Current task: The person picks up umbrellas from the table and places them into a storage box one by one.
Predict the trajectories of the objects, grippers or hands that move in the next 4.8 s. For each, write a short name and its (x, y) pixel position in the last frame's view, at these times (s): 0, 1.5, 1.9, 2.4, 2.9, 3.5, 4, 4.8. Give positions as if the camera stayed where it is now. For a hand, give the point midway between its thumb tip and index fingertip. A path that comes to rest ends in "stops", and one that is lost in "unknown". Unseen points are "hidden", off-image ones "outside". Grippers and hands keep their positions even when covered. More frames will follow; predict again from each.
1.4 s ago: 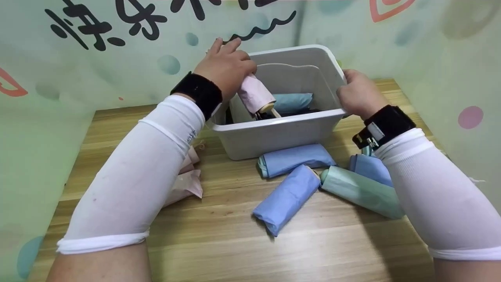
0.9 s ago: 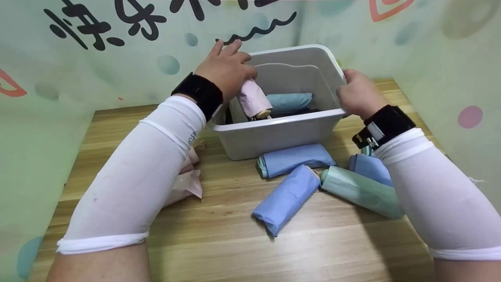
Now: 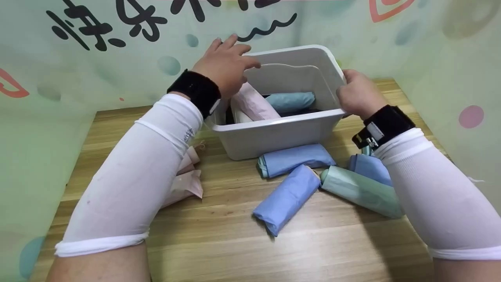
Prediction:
pink folded umbrella: (182, 187) (182, 187) (182, 187) (182, 187) (166, 191) stops
left hand: (250, 65) (187, 67) (178, 113) (178, 151) (178, 177) (185, 180) (189, 179) (192, 183)

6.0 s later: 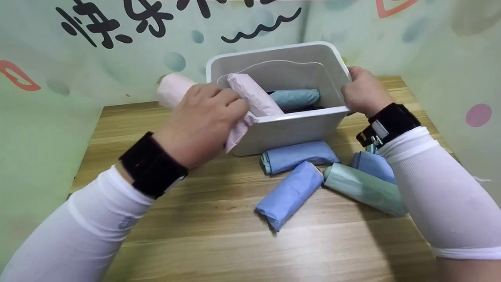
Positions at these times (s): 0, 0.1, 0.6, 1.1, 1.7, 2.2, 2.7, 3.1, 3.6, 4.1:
pink folded umbrella: (205, 108) (215, 101) (249, 79) (246, 87) (237, 85) (234, 95) (233, 99) (233, 102) stops
left hand: (234, 112) (248, 108) (274, 93) (269, 97) (255, 103) (251, 98) (253, 92) (249, 88) (228, 77) (197, 84)

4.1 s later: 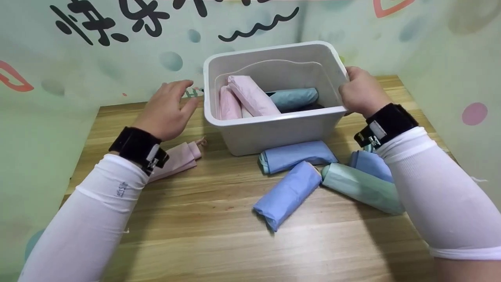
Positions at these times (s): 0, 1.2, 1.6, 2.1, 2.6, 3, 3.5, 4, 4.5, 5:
pink folded umbrella with strap: (174, 161) (175, 160) (177, 159) (176, 159) (167, 137) (159, 110) (173, 92) (180, 86) (190, 83) (206, 74)
left hand: (194, 84) (179, 154) (179, 153) (175, 151) (168, 133) (169, 99) (181, 84) (187, 78) (197, 76) (215, 66)

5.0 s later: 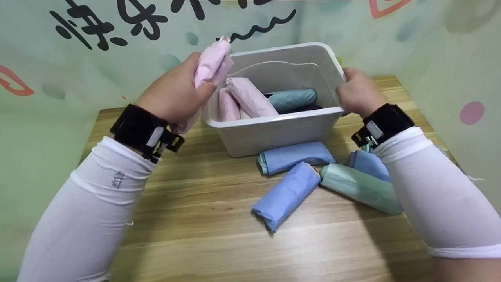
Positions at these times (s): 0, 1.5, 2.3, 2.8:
pink folded umbrella with strap: (205, 77) (236, 80) (261, 108) hidden
left hand: (214, 68) (238, 61) (255, 85) unknown

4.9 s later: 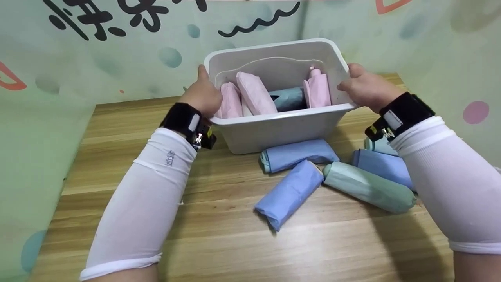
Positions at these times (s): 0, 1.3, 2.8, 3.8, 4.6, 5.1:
light teal folded umbrella: (383, 146) (390, 147) (399, 81) (315, 40) (286, 62) (294, 65)
right hand: (337, 70) (391, 139) (402, 81) (319, 28) (291, 60) (299, 63)

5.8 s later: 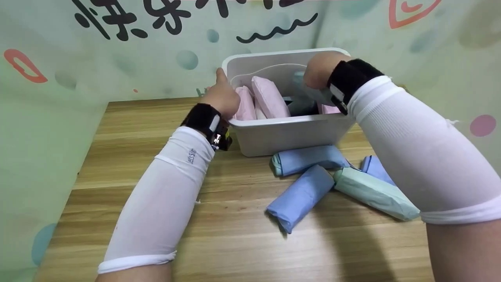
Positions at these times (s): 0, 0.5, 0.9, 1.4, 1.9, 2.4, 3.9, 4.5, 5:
light teal folded umbrella: (311, 89) (309, 100) stops
blue folded umbrella: (379, 168) (379, 168) (379, 168) (379, 168) (379, 168) (379, 168) (387, 186) (387, 183) (388, 182)
right hand: (317, 76) (320, 78) (321, 64) (368, 58) (402, 84) (385, 143) (387, 167) (393, 172) (396, 172)

